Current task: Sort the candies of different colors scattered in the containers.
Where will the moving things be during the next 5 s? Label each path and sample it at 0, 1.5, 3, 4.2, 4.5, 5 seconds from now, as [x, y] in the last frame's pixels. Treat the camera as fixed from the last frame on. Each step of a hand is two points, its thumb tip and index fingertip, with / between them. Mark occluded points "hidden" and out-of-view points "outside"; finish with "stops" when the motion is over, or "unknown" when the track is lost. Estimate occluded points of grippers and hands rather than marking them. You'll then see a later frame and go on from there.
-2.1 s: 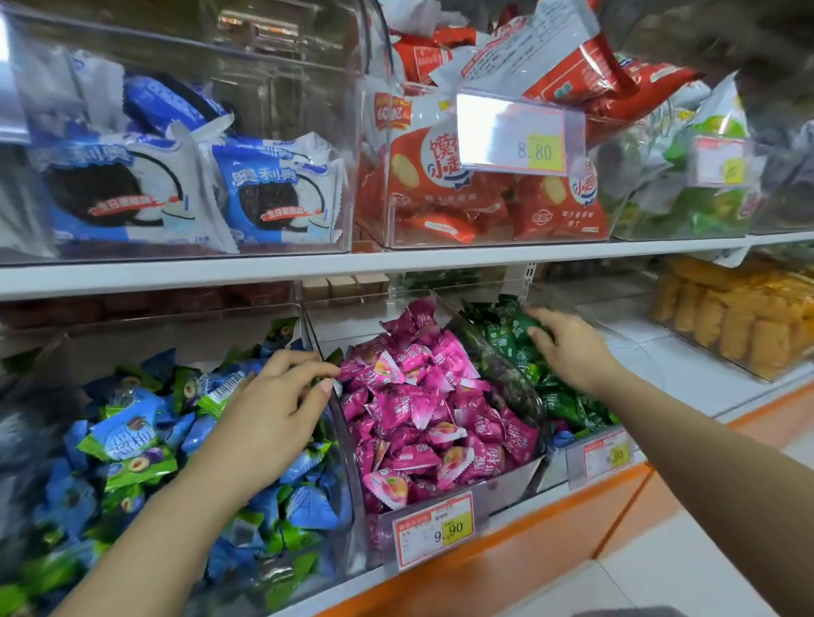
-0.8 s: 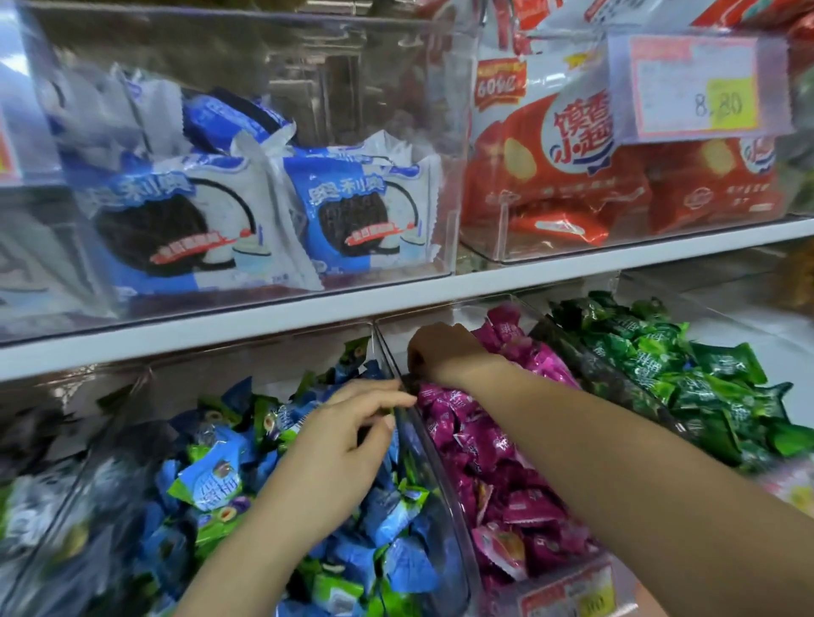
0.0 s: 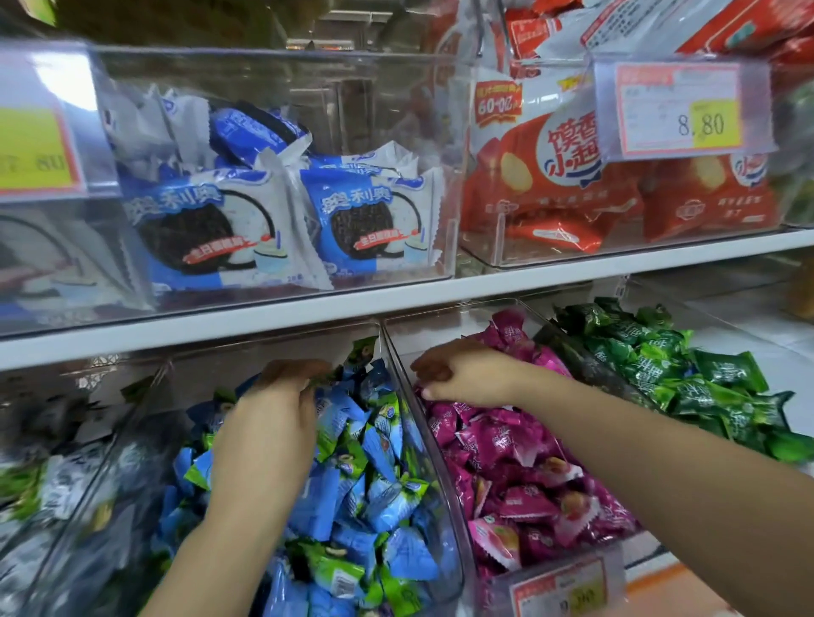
white wrapped candy: hidden [347, 365] [354, 387] hidden hidden hidden
left hand: [302, 387]/[322, 366] [360, 370]/[371, 350] [357, 365]/[366, 376] outside outside [98, 416]/[94, 397]
right hand: [420, 388]/[409, 360] [440, 406]/[432, 392] [457, 344]/[464, 351] [49, 507]/[70, 458] [47, 508]/[61, 458] [245, 452]/[238, 434]

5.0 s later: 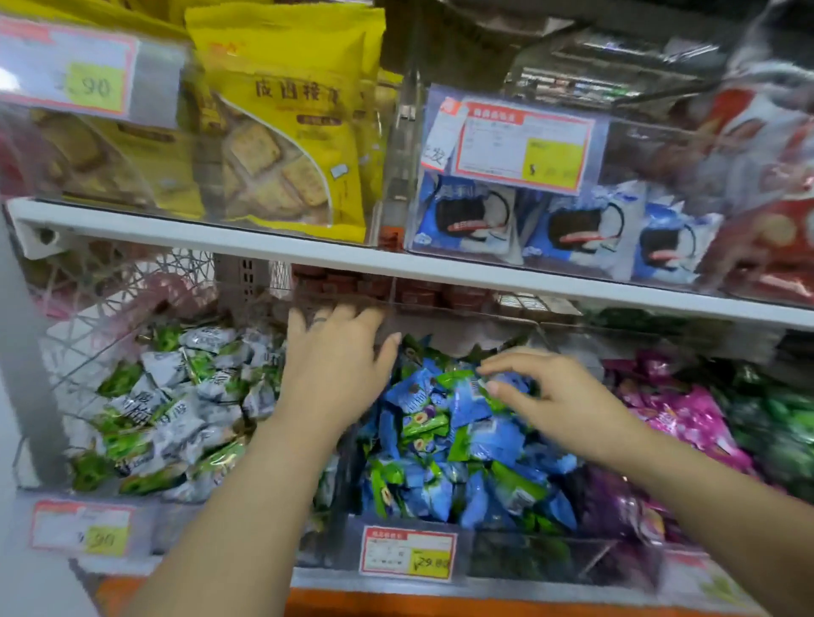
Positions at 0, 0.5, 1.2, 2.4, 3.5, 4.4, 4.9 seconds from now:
white wrapped candy: hidden hidden hidden [366, 336] [160, 378] hidden hidden
dark green wrapped candy: hidden hidden hidden hidden hidden [628, 382] [713, 343]
left hand: [396, 326]/[377, 314] [574, 380]/[576, 359] [596, 383]/[599, 371] [373, 344]/[372, 313] [371, 342]/[373, 308] [638, 389]/[623, 361] [721, 354]/[696, 341]
right hand: [483, 381]/[469, 369] [657, 388]/[644, 373] [605, 378]/[603, 385] [458, 378]/[449, 365] [430, 387]/[419, 376] [757, 419]/[745, 399] [800, 411]/[796, 400]

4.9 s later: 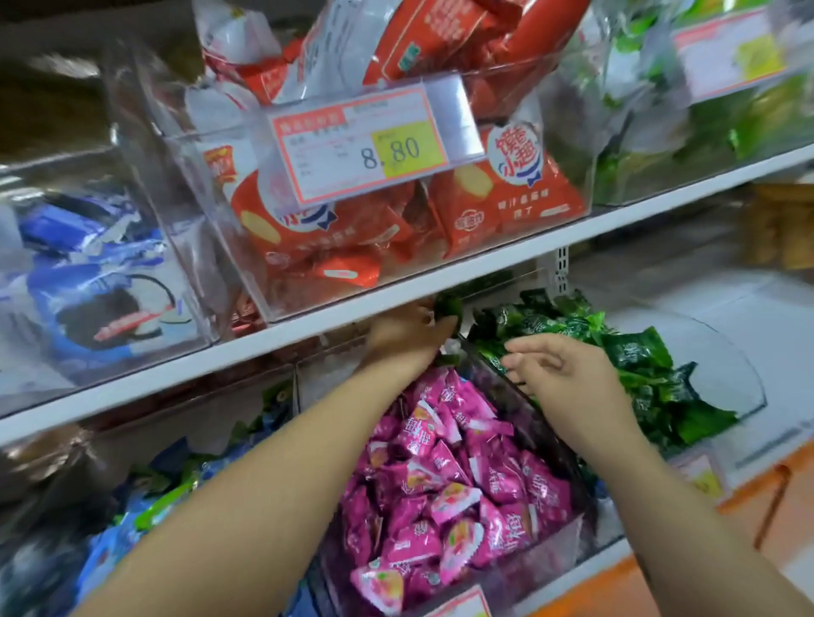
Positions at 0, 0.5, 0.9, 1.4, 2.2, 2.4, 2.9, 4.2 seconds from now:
blue wrapped candy: hidden hidden [438, 387] [438, 387] [438, 389] [427, 364] [472, 408] hidden
left hand: [455, 316]/[438, 309] [475, 365]/[462, 356] [439, 446]/[455, 403] [430, 401]/[415, 418] [440, 401]/[444, 371] [425, 376]/[432, 348] [471, 428]/[492, 364] [160, 530]/[163, 485]
right hand: [514, 353]/[503, 345] [499, 357]/[491, 344] [491, 363]/[481, 353] [489, 364]/[478, 355] [492, 363]/[480, 354] [492, 359]/[480, 347] [478, 378]/[463, 355] [340, 510]/[328, 466]

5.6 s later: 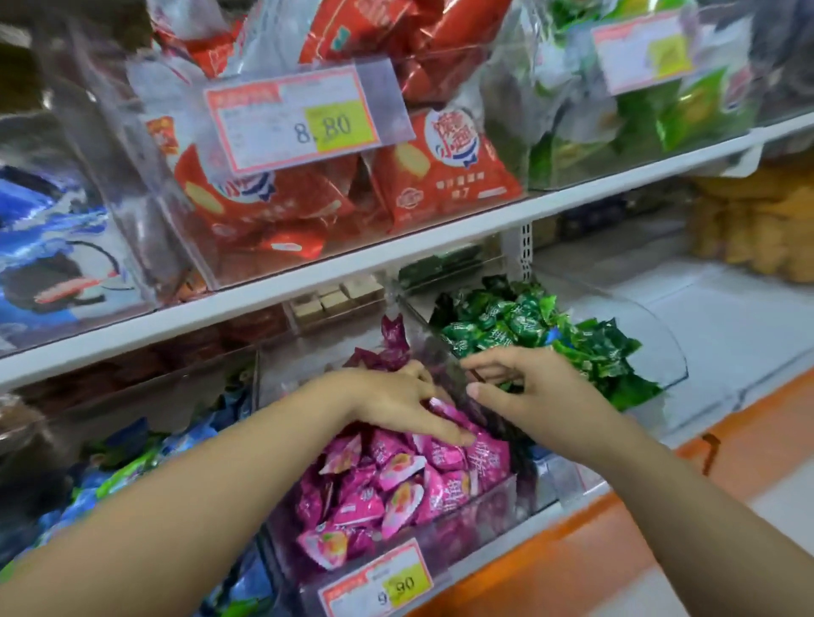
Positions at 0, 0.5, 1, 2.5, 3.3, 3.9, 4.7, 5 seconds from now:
pink wrapped candy: [449, 412] [383, 407] [342, 390] hidden hidden hidden hidden hidden
left hand: [472, 434]/[453, 404] [397, 422]/[399, 414] [337, 392]/[330, 379] [430, 468]/[428, 407] [396, 469]/[404, 403] [397, 338]/[378, 324] [427, 361]/[419, 376] [420, 357]/[409, 392]
right hand: [465, 385]/[451, 355] [464, 388]/[451, 359] [462, 387]/[448, 363] [458, 372]/[454, 360] stops

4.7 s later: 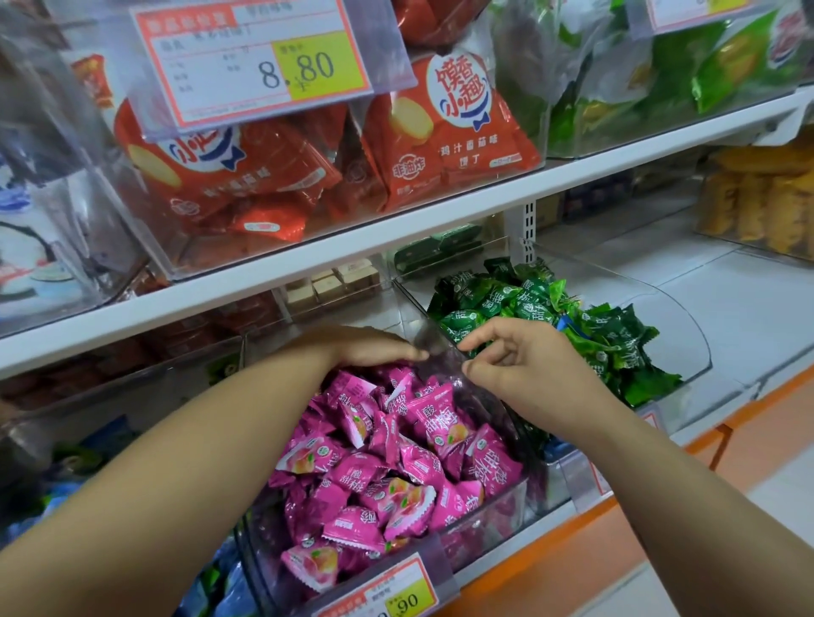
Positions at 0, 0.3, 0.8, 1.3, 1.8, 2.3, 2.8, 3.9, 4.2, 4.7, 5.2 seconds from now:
left hand: [426, 351]/[418, 367] [420, 346]/[408, 384] [407, 456]/[418, 417] [387, 481]/[410, 423] [391, 435]/[414, 378] [271, 421]/[293, 377] [249, 431]/[276, 431] [243, 441]/[268, 440] [230, 449]/[268, 443] [244, 439]/[272, 441] [233, 446]/[272, 437]
right hand: [463, 363]/[456, 352] [462, 364]/[456, 352] [463, 364]/[456, 349] [463, 364]/[455, 351] [463, 363]/[455, 351] [334, 423]/[309, 384] [329, 427]/[308, 412] [360, 444]/[362, 435] [361, 359]/[364, 364] [276, 396]/[266, 359] [298, 416]/[290, 399]

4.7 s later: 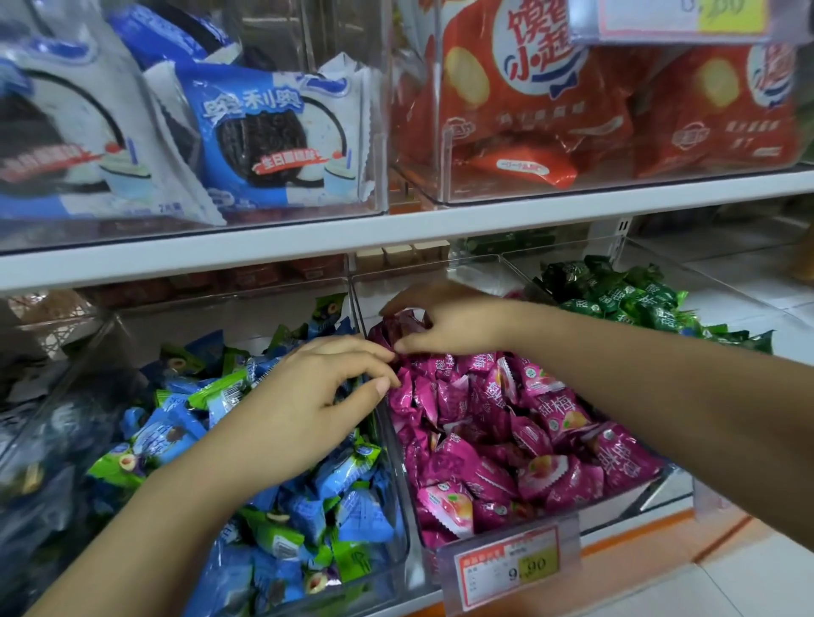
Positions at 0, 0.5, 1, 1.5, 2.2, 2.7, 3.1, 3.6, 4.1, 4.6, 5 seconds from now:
left hand: [401, 379]/[417, 386] [395, 382]/[412, 383] [389, 382]/[414, 386] [383, 377]/[403, 383] [376, 386]/[396, 392] stops
right hand: [391, 344]/[376, 306] [393, 368]/[380, 351] [465, 324]/[466, 318] [382, 357]/[367, 341] [442, 401]/[481, 415] [421, 362]/[418, 361] [371, 342]/[385, 350] [413, 405]/[406, 389] [438, 414]/[422, 388] [457, 470]/[406, 450] [431, 456]/[387, 431]

